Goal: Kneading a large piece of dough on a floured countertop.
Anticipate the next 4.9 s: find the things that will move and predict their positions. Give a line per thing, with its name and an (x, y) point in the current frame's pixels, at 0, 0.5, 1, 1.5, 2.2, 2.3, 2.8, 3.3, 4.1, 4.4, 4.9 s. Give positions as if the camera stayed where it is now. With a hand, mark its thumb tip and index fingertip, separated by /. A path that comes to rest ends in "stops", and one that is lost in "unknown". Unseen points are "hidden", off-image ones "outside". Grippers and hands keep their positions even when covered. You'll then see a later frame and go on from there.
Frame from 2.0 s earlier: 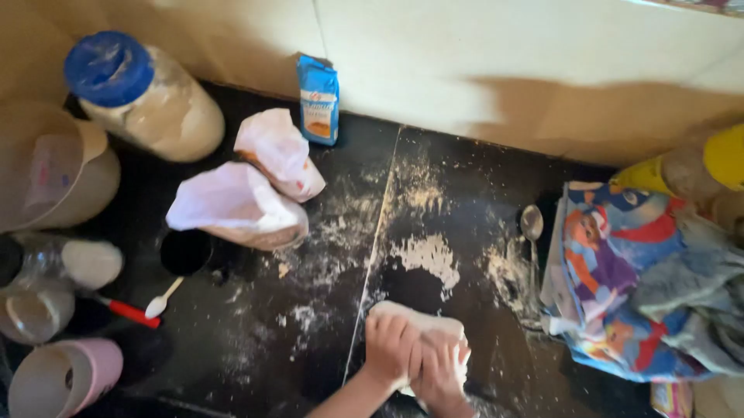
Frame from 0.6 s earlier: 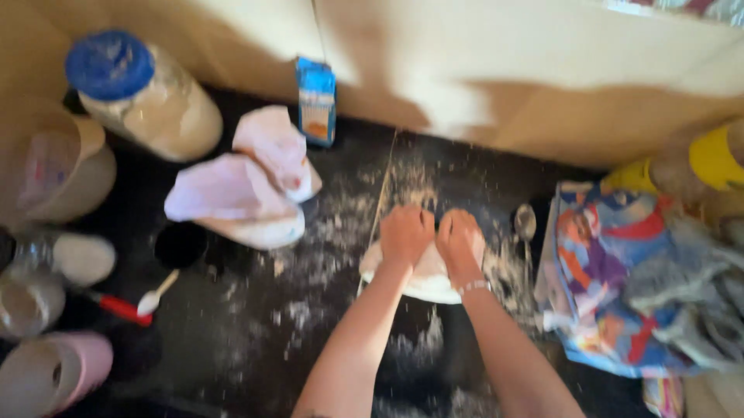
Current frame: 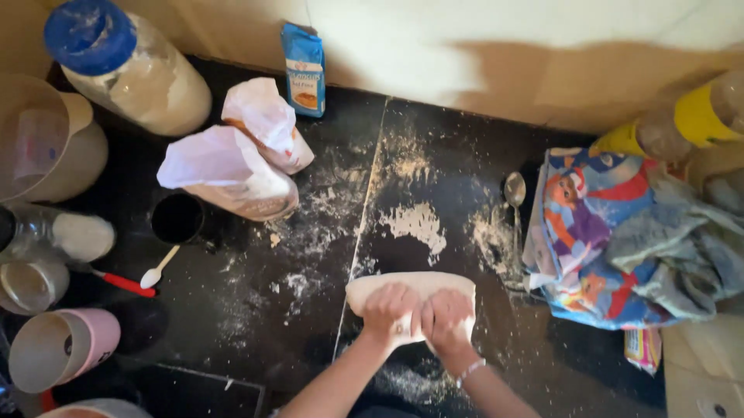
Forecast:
large piece of pale dough: (412, 302) (409, 253) (413, 298) (425, 240) (409, 328) (410, 312) (421, 267) (422, 294) (415, 265) (409, 287) (413, 269)
left hand: (420, 316)/(406, 309) (426, 205)/(421, 218) (392, 289)/(400, 307) (413, 195)/(418, 200) (409, 343)/(397, 352) (415, 318)/(405, 328) (422, 240)/(417, 247) (422, 337)/(396, 305) (415, 330)/(422, 316) (412, 371)/(422, 313) (414, 370)/(424, 315)
right hand: (426, 302)/(431, 310) (434, 216)/(445, 231) (436, 312)/(439, 338) (449, 229)/(447, 207) (421, 354)/(428, 360) (430, 322)/(433, 331) (507, 254)/(501, 249) (439, 229)/(448, 252) (399, 190)/(411, 191) (394, 250)/(417, 262) (398, 218)/(401, 232)

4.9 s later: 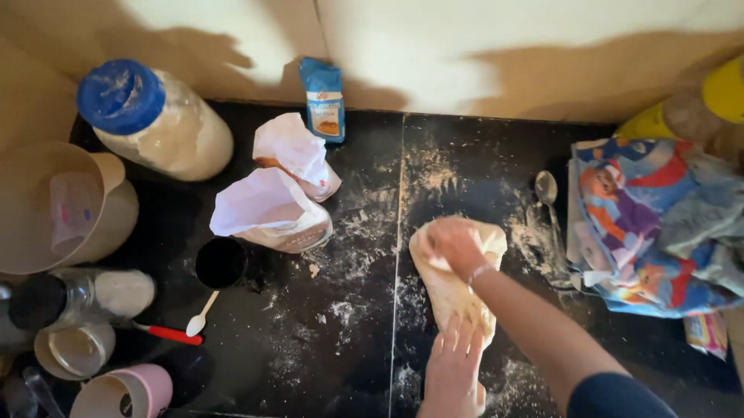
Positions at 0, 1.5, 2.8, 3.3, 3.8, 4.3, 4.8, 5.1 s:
large piece of pale dough: (458, 282) (484, 297) (486, 318) (465, 324) (480, 327) (479, 262) (473, 281) (484, 324)
left hand: (479, 386)/(481, 328) (473, 376)/(482, 341) (456, 320)/(444, 316) (450, 291)/(446, 276) (484, 313)/(484, 289) (467, 218)/(464, 228) (466, 245)/(460, 244) (478, 308)/(480, 309)
right hand: (433, 232)/(438, 246) (468, 326)/(478, 325) (505, 260)/(518, 285) (457, 300)/(450, 291) (494, 313)/(483, 298) (480, 222)/(476, 210) (498, 263)/(483, 259) (492, 308)/(488, 321)

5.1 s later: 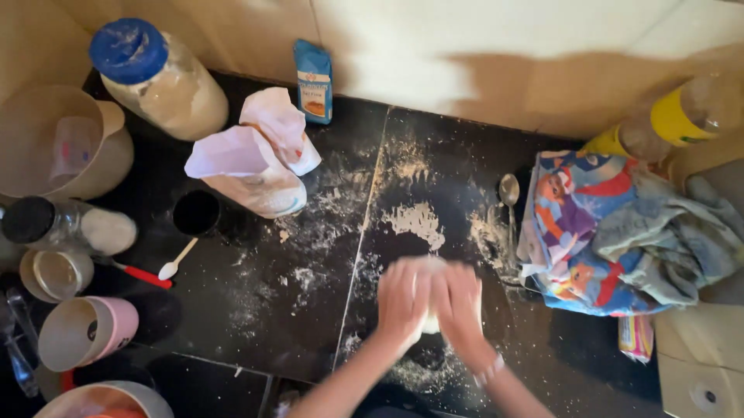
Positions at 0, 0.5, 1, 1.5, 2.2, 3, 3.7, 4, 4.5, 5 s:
large piece of pale dough: (429, 294) (432, 250) (425, 296) (428, 288) (426, 290) (424, 241) (418, 309) (418, 262) (422, 224) (416, 309)
left hand: (424, 276)/(428, 280) (427, 199)/(425, 204) (419, 270)/(417, 261) (415, 272)/(410, 287) (436, 264)/(429, 267) (425, 203)/(414, 198) (420, 338)/(411, 348) (418, 260)/(409, 267) (427, 188)/(421, 187) (419, 337)/(410, 340)
right hand: (438, 280)/(435, 292) (443, 213)/(445, 205) (424, 289)/(428, 259) (436, 286)/(434, 289) (438, 268)/(431, 285) (435, 207)/(438, 193) (428, 340)/(429, 344) (427, 262)/(435, 274) (438, 186)/(440, 190) (422, 350)/(428, 350)

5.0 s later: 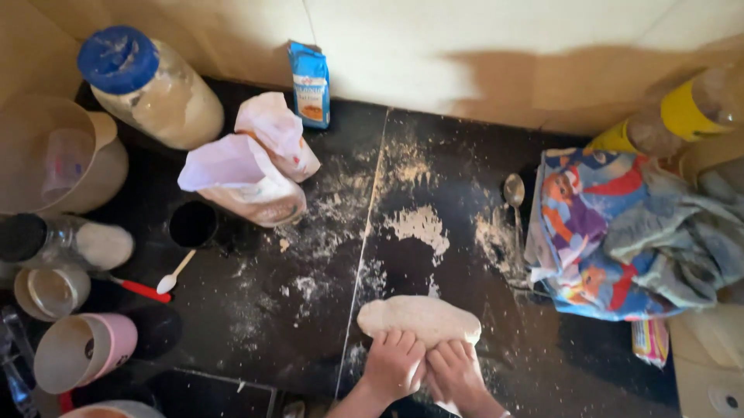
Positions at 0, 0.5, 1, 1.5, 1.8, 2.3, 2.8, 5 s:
large piece of pale dough: (420, 324) (423, 253) (409, 264) (429, 321) (427, 290) (427, 229) (424, 307) (371, 332)
left hand: (424, 354)/(415, 357) (424, 216)/(419, 224) (417, 212)/(394, 220) (432, 301)/(425, 275) (433, 266)/(420, 243) (432, 187)/(426, 186) (426, 321)/(420, 290) (318, 333)/(323, 317)
right hand: (427, 367)/(433, 366) (439, 225)/(442, 231) (419, 275)/(439, 253) (432, 315)/(425, 285) (419, 278)/(421, 255) (432, 191)/(432, 196) (434, 329)/(432, 300) (239, 186)/(249, 166)

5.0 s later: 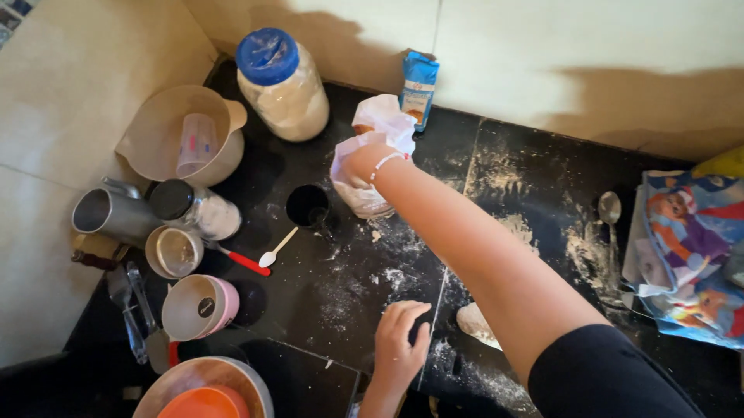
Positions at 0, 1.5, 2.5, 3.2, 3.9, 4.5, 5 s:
large piece of pale dough: (479, 325) (483, 327) (523, 287) (525, 285) (520, 288) (518, 261) (526, 314)
left hand: (424, 321)/(429, 306) (471, 339)/(461, 313) (515, 268)/(495, 251) (530, 248)/(529, 252) (520, 261)/(513, 247) (524, 202)/(515, 224) (526, 304)/(519, 288)
right hand: (353, 177)/(359, 160) (555, 263)/(549, 261) (558, 267)/(551, 261) (544, 257)/(535, 250) (536, 263)/(526, 253) (545, 199)/(516, 219) (536, 307)/(533, 311)

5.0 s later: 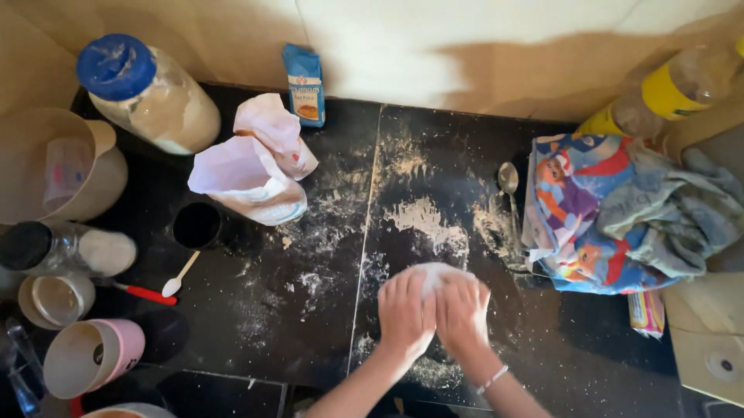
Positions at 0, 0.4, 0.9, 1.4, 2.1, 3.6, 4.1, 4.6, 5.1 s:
large piece of pale dough: (434, 296) (431, 256) (431, 225) (430, 287) (433, 219) (424, 253) (415, 303) (435, 257) (410, 246)
left hand: (432, 286)/(427, 271) (427, 230)/(424, 216) (440, 180)/(430, 195) (437, 291)/(428, 302) (436, 173)/(430, 176) (468, 193)/(441, 213) (420, 272)/(415, 266) (430, 225)/(433, 218) (420, 172)/(413, 199)
right hand: (442, 287)/(441, 292) (445, 235)/(438, 227) (443, 192)/(443, 205) (440, 296)/(446, 308) (446, 178)/(447, 194) (477, 251)/(467, 265) (413, 294)/(413, 274) (441, 237)/(444, 230) (439, 232)/(442, 230)

